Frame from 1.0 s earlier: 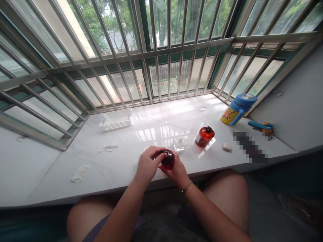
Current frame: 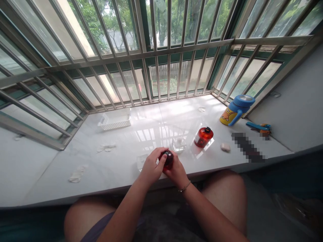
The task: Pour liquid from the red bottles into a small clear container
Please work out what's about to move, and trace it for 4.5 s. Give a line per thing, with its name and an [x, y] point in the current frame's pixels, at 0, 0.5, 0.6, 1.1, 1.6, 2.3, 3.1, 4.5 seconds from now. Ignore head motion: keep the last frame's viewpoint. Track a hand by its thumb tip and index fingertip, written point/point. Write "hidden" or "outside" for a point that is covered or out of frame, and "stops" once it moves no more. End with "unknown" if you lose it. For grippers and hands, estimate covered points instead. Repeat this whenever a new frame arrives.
dark red bottle: [167, 161] [166, 159] [166, 160] [167, 159] [167, 158] [167, 157] [203, 157] [186, 142]
black bottle cap: [167, 155] [166, 154] [167, 155] [167, 154] [166, 154] [167, 154] [206, 153] [189, 136]
left hand: [166, 156]/[169, 150] [171, 157]/[168, 152] [171, 158]/[171, 153] [173, 160]/[169, 151] [173, 160]/[168, 151] [173, 161]/[167, 151] [156, 172]/[144, 156] [146, 167]/[141, 155]
right hand: [162, 165]/[168, 151] [164, 164]/[168, 151] [164, 164]/[168, 151] [164, 165]/[169, 150] [164, 166]/[169, 150] [163, 165]/[169, 150] [191, 159]/[209, 151] [178, 145]/[190, 138]

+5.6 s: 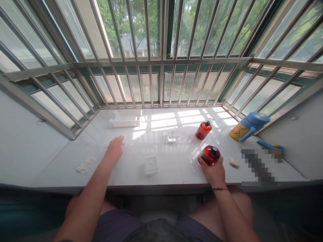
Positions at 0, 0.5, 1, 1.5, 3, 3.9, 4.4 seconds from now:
small clear stopper: hidden [120, 142] [141, 152] [149, 160] stops
left hand: [121, 145]/[125, 139] [124, 142]/[125, 140] [143, 157]/[142, 150] [151, 165]/[150, 158] [154, 168]/[149, 161] [156, 164]/[148, 159] [154, 163]/[153, 157]

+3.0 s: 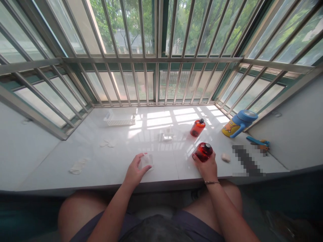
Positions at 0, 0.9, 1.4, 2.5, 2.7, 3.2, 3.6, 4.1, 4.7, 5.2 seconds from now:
small square clear container: [147, 162] [147, 163] [149, 163] [148, 162] [148, 162] [148, 161] [148, 161] [148, 161] [165, 158] [186, 145]
small clear stopper: [146, 159] [146, 157] [148, 157] [148, 158] [148, 158] [148, 158] [147, 158] [148, 157] [165, 154] [187, 141]
left hand: [150, 165]/[145, 158] [152, 162]/[144, 157] [150, 161]/[149, 155] [154, 166]/[149, 156] [154, 165]/[150, 158] [154, 165]/[150, 155] [154, 164]/[149, 154] [154, 165]/[150, 156] [173, 162]/[168, 153] [193, 152]/[184, 135]

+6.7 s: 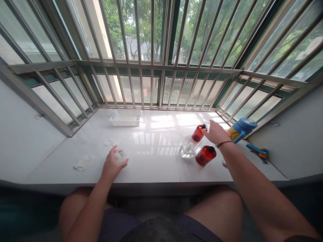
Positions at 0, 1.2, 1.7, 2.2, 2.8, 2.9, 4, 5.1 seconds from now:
dark red bottle: [205, 155] [205, 155] [205, 155] [198, 141] [201, 137] stops
red bottle with white label: [199, 133] [155, 151] [155, 151] [155, 151] [158, 152] [169, 153] [179, 160] [179, 160]
black bottle cap: [203, 126] [156, 145] [156, 145] [156, 145] [160, 146] [170, 149] [182, 156] [182, 156]
small square clear container: [187, 152] [186, 146] [178, 138] stops
small square clear container: [120, 157] [119, 156] [119, 156] [130, 154] [145, 156] [145, 156] [148, 156] [148, 155]
small clear stopper: [118, 155] [117, 154] [118, 154] [129, 151] [144, 152] [145, 152] [148, 152] [148, 151]
left hand: [126, 159]/[116, 146] [127, 158]/[118, 146] [127, 158]/[119, 148] [137, 156]/[131, 148] [150, 154]/[148, 149] [149, 154]/[148, 149] [154, 154]/[148, 150] [154, 154]/[148, 151]
right hand: [202, 130]/[209, 122] [187, 142]/[186, 139] [197, 149]/[196, 140] [195, 137]/[194, 129] [155, 155]/[157, 143] [164, 155]/[168, 145] [173, 160]/[182, 151] [173, 161]/[182, 152]

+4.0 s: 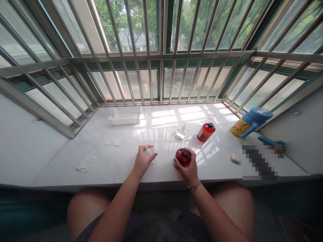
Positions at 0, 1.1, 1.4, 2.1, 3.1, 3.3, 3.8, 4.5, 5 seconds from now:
small clear stopper: [148, 151] [148, 151] [148, 150] [144, 144] hidden hidden hidden [120, 142] [120, 142]
left hand: [156, 153]/[149, 149] [155, 153]/[149, 150] [155, 153]/[150, 149] [149, 147]/[147, 144] [132, 142]/[132, 138] [120, 139]/[121, 136] [126, 140]/[126, 135] [166, 154]/[166, 144] [182, 157]/[185, 152]

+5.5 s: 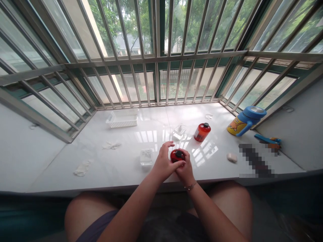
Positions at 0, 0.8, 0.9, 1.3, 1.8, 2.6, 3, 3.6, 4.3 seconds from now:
black bottle cap: [179, 155] [179, 153] [179, 154] [181, 155] [181, 155] [180, 154] [179, 154] [173, 151] [128, 159]
left hand: [183, 163]/[176, 147] [183, 158]/[177, 152] [183, 160]/[179, 147] [177, 157]/[183, 153] [177, 157]/[182, 157] [178, 156]/[181, 160] [182, 155]/[179, 157] [176, 153]/[173, 151] [128, 156]/[126, 158]

